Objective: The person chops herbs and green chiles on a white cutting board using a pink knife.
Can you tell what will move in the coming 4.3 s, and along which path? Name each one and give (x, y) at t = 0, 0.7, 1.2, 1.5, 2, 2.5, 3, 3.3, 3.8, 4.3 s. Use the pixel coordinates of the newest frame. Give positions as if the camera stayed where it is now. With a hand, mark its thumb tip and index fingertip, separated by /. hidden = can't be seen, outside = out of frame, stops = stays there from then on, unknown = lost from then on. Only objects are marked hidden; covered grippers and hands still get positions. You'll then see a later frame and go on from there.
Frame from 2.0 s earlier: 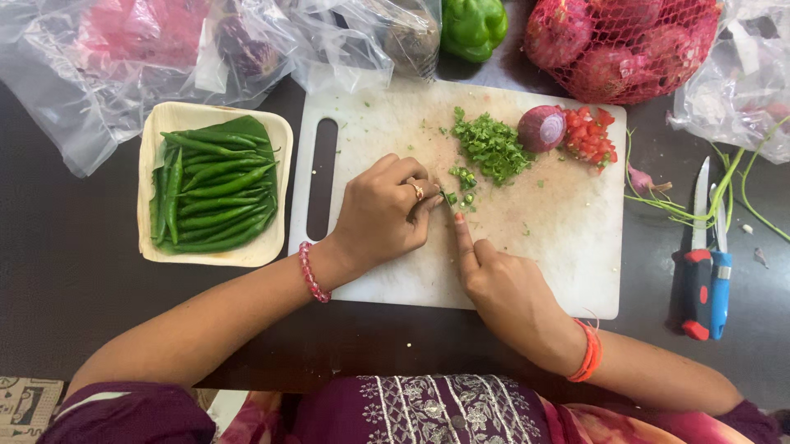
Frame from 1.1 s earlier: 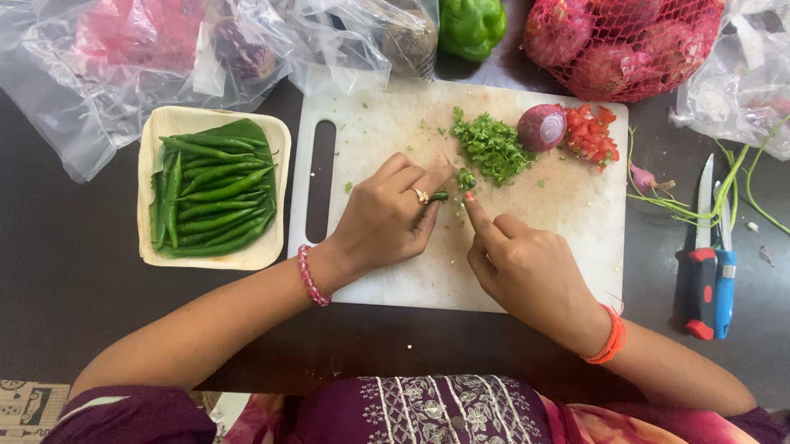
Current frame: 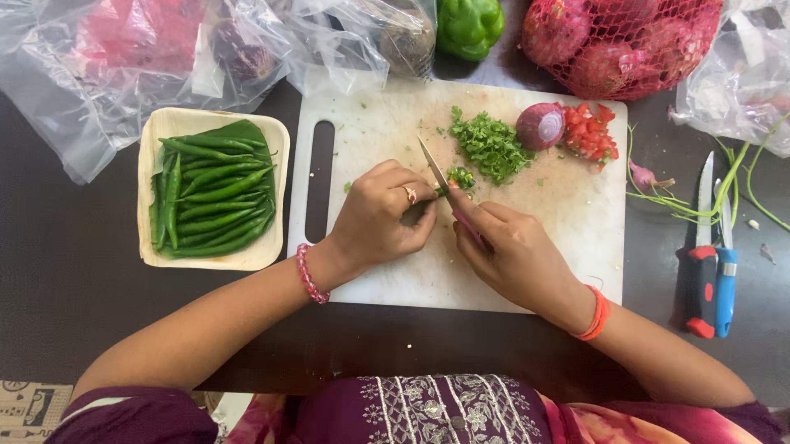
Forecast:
pink-handled knife: (449, 195) (449, 195) (453, 204) (455, 210) (462, 231) (464, 230) (479, 209) (457, 203) (445, 205) (450, 209)
left hand: (431, 205)/(432, 197) (438, 207)/(431, 201) (438, 207)/(432, 200) (436, 209)/(433, 201) (437, 208)/(431, 201) (438, 210)/(433, 198) (435, 210)/(429, 207) (436, 215)/(433, 206) (436, 219)/(430, 208) (435, 223)/(428, 214)
right hand: (459, 236)/(448, 184) (458, 244)/(448, 193) (459, 259)/(453, 204) (461, 265)/(455, 210) (475, 292)/(466, 236) (501, 293)/(471, 226) (488, 261)/(477, 208) (468, 251)/(461, 202) (459, 243)/(447, 199) (465, 233)/(452, 199)

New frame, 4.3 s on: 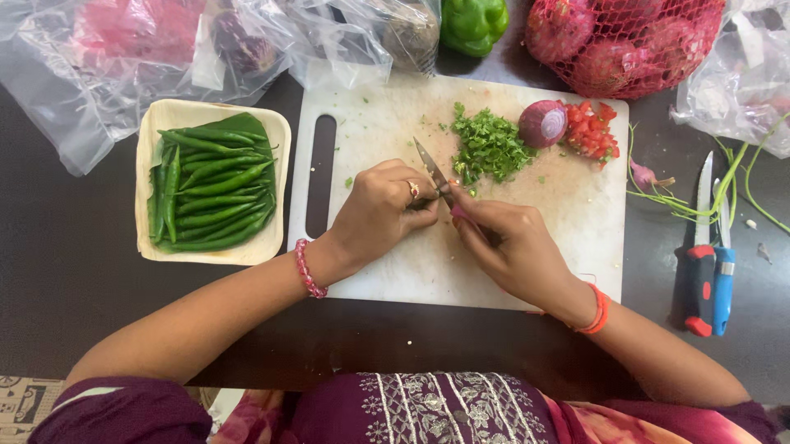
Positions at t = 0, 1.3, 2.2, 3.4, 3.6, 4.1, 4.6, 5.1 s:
pink-handled knife: (449, 200) (455, 224) (446, 190) (454, 217) (457, 223) (453, 219) (450, 213) (447, 211)
green chile: (423, 203) (424, 191) (432, 189) stops
left hand: (434, 214)/(427, 205) (431, 193)/(426, 185) (429, 195)/(424, 181) (426, 193)/(420, 186) (426, 194)/(420, 191) (414, 200)/(415, 201) (416, 200)/(420, 201) (413, 199)/(420, 196)
right hand: (464, 225)/(451, 190) (468, 279)/(459, 229) (452, 232)/(443, 180) (468, 273)/(461, 214) (475, 282)/(465, 222) (464, 274)/(456, 223) (457, 261)/(450, 213) (460, 259)/(448, 211)

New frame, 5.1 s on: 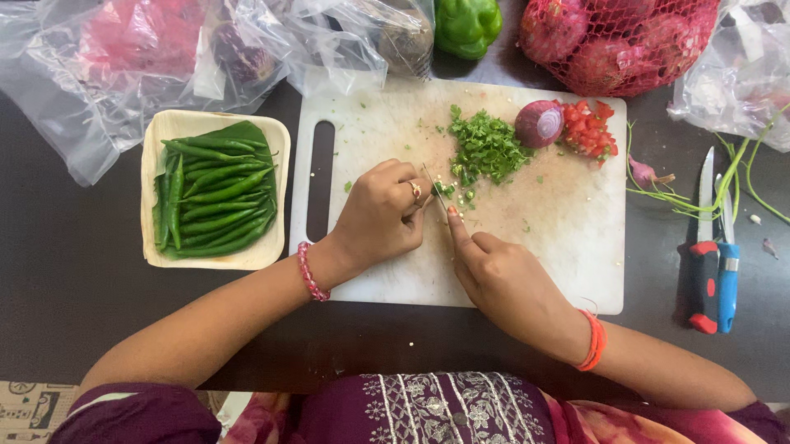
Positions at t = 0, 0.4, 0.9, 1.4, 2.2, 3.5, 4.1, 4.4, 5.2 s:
pink-handled knife: (447, 216) (455, 225) (460, 231) (451, 205) (457, 226) (441, 199) (454, 232) (456, 229) (489, 234)
green chile: (433, 192) (434, 193) (434, 191) (433, 191) (433, 192) (433, 194) (432, 192) (431, 192) (422, 174)
left hand: (412, 205)/(419, 201) (416, 204)/(424, 198) (421, 204)/(424, 197) (424, 201)/(416, 204) (422, 201)/(423, 197) (417, 202)/(413, 207) (421, 203)/(420, 198) (421, 204)/(420, 203) (414, 182)/(424, 163)
right hand: (460, 263)/(447, 216) (481, 286)/(460, 227) (496, 292)/(467, 229) (459, 258)/(457, 203) (481, 280)/(465, 223) (454, 243)/(443, 194) (486, 293)/(464, 232) (486, 284)/(461, 230) (503, 276)/(492, 227)

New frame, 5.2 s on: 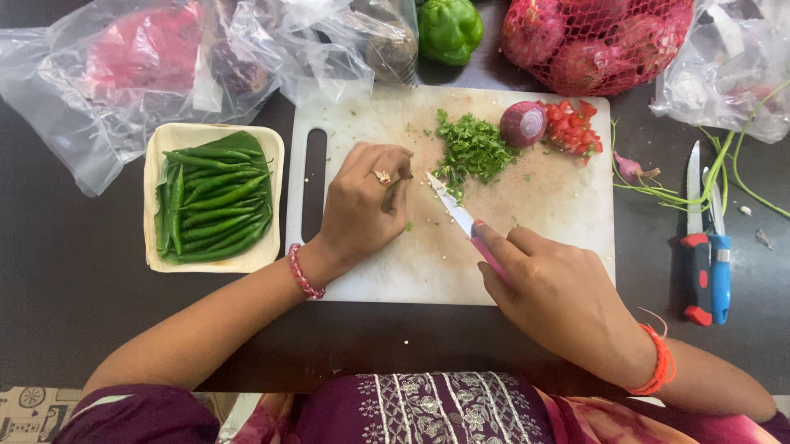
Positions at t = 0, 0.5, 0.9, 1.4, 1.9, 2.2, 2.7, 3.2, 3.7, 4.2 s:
pink-handled knife: (473, 232) (470, 239) (480, 248) (525, 271) (559, 269) (559, 273) (560, 275) (565, 275) (575, 236) (550, 174)
left hand: (400, 185)/(408, 165) (448, 216)/(443, 181) (399, 198)/(416, 155) (405, 176)/(416, 134) (406, 171)/(402, 125) (426, 120)/(412, 117) (673, 121)/(671, 123) outside outside (483, 166)/(524, 148)
right hand: (489, 273)/(476, 225) (489, 277)/(472, 230) (500, 276)/(481, 227) (545, 299)/(549, 286) (577, 297)/(603, 305) (588, 302)/(599, 308) (585, 300)/(589, 302) (593, 309)/(622, 311) (581, 269)/(588, 262) (567, 208)/(577, 187)

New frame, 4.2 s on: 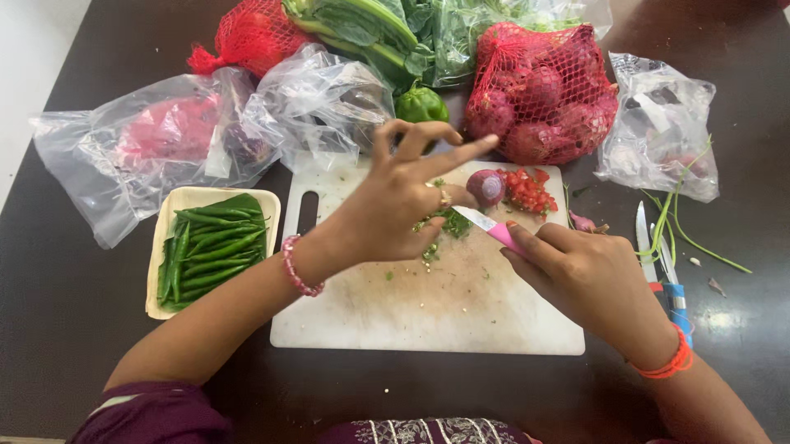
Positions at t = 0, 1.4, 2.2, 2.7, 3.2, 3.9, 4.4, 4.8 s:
pink-handled knife: (494, 228) (398, 198) (430, 182) (430, 180) (424, 183) (421, 183) (426, 184) (433, 175)
left hand: (439, 221)/(468, 206) (323, 158)/(323, 150) (377, 188)/(388, 176) (388, 163)/(382, 163) (380, 176)/(374, 175) (383, 169)/(380, 172) (370, 174)/(378, 169) (359, 226)/(365, 187)
right hand: (511, 255)/(516, 237) (406, 217)/(405, 207) (466, 198)/(440, 186) (464, 201)/(437, 176) (460, 205)/(430, 179) (453, 202)/(426, 177) (460, 203)/(429, 177) (463, 197)/(440, 172)

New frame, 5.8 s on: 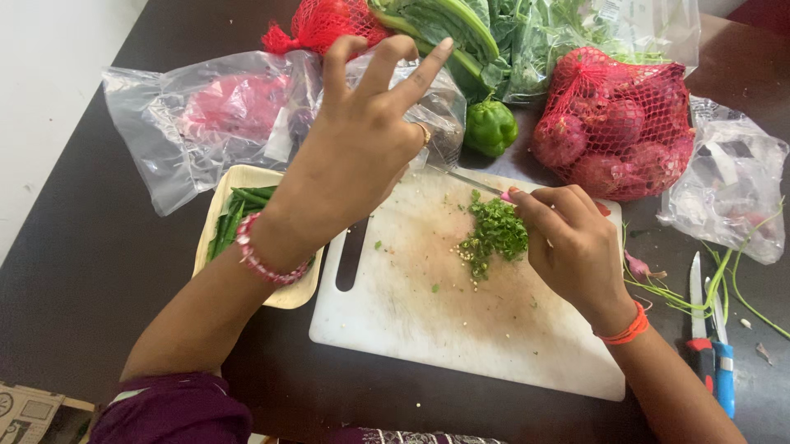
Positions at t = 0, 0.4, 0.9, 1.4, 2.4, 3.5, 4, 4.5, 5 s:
pink-handled knife: (502, 194) (500, 197) (512, 192) (512, 190) (519, 185) (561, 197) (536, 203) (539, 202) (598, 172)
left hand: (411, 146)/(397, 152) (432, 161)/(424, 164) (406, 181)/(403, 172) (446, 161)/(440, 158) (442, 153)/(460, 133) (403, 164)/(404, 170) (478, 186)/(461, 181) (450, 158)/(416, 172) (420, 140)/(426, 129)
right hand: (532, 208)/(514, 195) (521, 213)/(513, 197) (531, 208)/(523, 192) (533, 203)/(523, 190) (537, 200)/(528, 189) (595, 223)/(576, 189) (558, 221)/(544, 198) (559, 221)/(546, 202) (614, 204)/(606, 187)

